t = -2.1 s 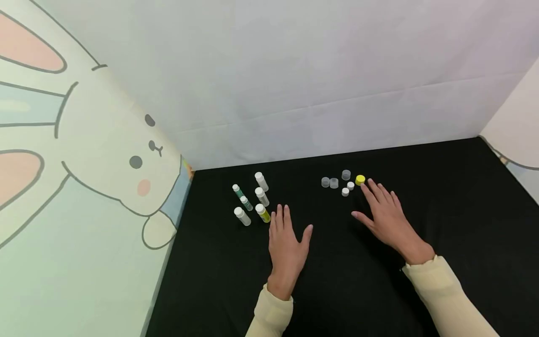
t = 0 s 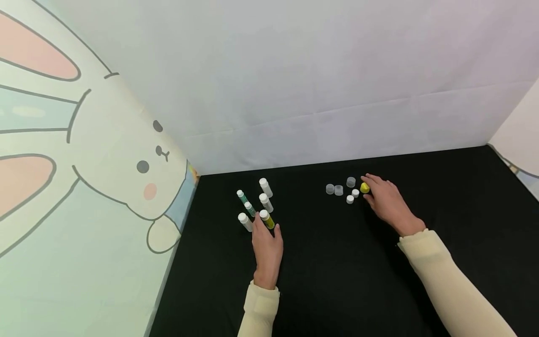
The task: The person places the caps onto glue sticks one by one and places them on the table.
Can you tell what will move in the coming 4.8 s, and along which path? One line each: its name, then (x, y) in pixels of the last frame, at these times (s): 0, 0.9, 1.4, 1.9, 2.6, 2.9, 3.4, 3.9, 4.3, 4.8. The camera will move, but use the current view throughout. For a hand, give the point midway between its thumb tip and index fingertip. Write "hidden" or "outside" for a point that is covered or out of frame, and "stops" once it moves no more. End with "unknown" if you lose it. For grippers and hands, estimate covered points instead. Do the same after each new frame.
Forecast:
yellow glue stick: (267, 219) (268, 218) (274, 218) (282, 218) (295, 219) (301, 219) (304, 219) stops
yellow cap: (365, 188) (365, 188) (366, 190) (368, 192) (350, 197) (339, 203) (324, 214) (319, 220) (317, 222) (314, 219)
left hand: (267, 221) (270, 219) (276, 220) (284, 222) (296, 222) (301, 222) (306, 222) (307, 221) stops
right hand: (367, 188) (366, 190) (368, 190) (370, 192) (352, 200) (340, 207) (326, 218) (322, 224) (320, 226) (318, 228)

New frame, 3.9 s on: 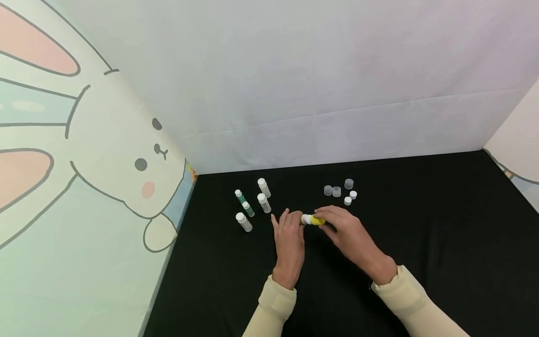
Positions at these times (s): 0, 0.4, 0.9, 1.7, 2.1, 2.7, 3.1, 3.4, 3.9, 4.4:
yellow glue stick: (304, 219) (305, 219) (303, 219) (301, 218) (301, 218) (301, 222) (303, 225) (309, 230) stops
yellow cap: (318, 220) (315, 222) (312, 220) (314, 221) (312, 220) (315, 225) (315, 228) (319, 232) stops
left hand: (305, 222) (307, 222) (310, 221) (311, 220) (311, 220) (312, 223) (312, 227) (314, 230) stops

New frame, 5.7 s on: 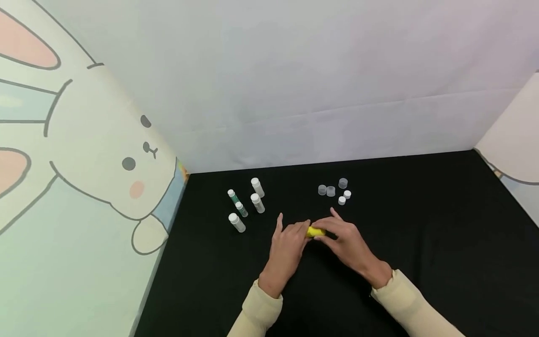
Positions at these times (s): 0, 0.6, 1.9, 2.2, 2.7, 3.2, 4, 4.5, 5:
yellow glue stick: (307, 232) (309, 231) (282, 238) (273, 241) (256, 246) (240, 250) (226, 253) (222, 256) (219, 259)
yellow cap: (318, 232) (318, 232) (290, 232) (282, 234) (264, 238) (248, 241) (231, 244) (226, 245) (224, 250)
left hand: (313, 233) (310, 234) (286, 238) (278, 240) (259, 245) (242, 249) (226, 255) (221, 258) (218, 264)
right hand: (317, 236) (315, 237) (287, 235) (289, 233) (301, 228) (315, 222) (337, 214) (348, 208) (351, 205)

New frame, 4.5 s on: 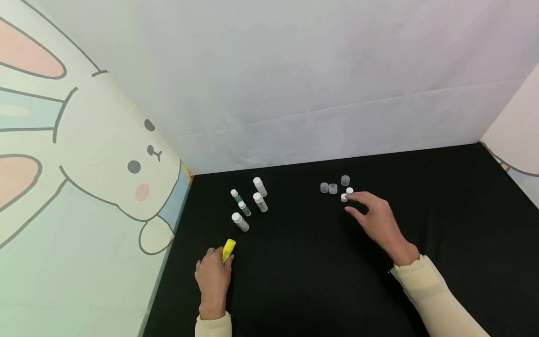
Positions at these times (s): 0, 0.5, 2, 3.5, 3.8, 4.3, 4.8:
yellow glue stick: (226, 255) (224, 258) hidden (219, 267) stops
left hand: (226, 256) (223, 263) (228, 239) (237, 224) stops
right hand: (350, 205) (353, 202) (350, 187) (344, 178) stops

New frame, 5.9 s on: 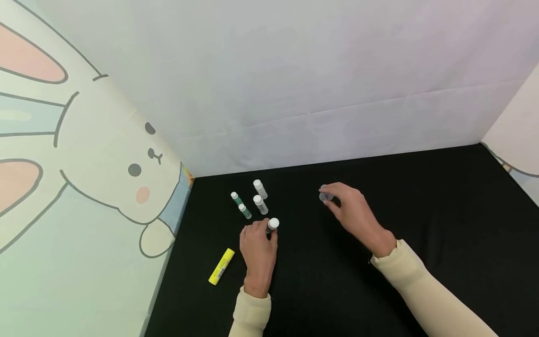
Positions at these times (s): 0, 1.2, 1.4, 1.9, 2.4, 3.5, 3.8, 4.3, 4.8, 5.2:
white glue stick: (271, 227) (293, 227) (294, 227) (295, 229) (295, 229) (298, 229) (300, 230) (303, 232) (305, 230) (299, 228)
clear plastic cap: (326, 196) (302, 228) (302, 227) (303, 228) (303, 228) (304, 229) (305, 230) stops
left hand: (273, 229) (294, 227) (296, 228) (298, 229) (298, 229) (302, 228) (304, 229) (308, 233) (307, 231) (300, 229)
right hand: (325, 199) (301, 233) (300, 233) (303, 234) (303, 234) (304, 234) (306, 234) (311, 236) (312, 235) (308, 233)

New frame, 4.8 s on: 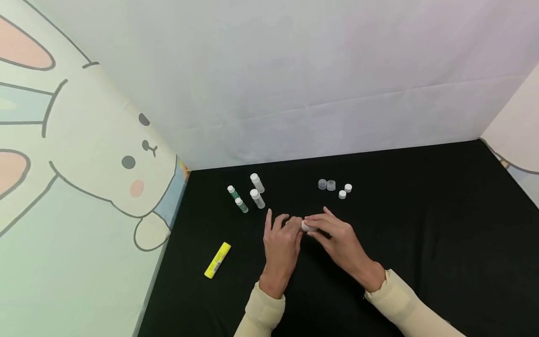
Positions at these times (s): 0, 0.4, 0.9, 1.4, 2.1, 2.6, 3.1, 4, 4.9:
white glue stick: (302, 226) (296, 224) (290, 226) (284, 233) (266, 241) (255, 245) (246, 249) (240, 253) (238, 257)
clear plastic cap: (309, 226) (306, 224) (301, 225) (295, 231) (279, 236) (267, 238) (257, 240) (247, 243) (242, 247)
left hand: (304, 226) (297, 224) (293, 227) (287, 233) (268, 243) (257, 247) (247, 250) (239, 257) (236, 264)
right hand: (309, 231) (305, 229) (302, 230) (299, 237) (298, 240) (301, 239) (312, 230) (334, 211) (346, 200)

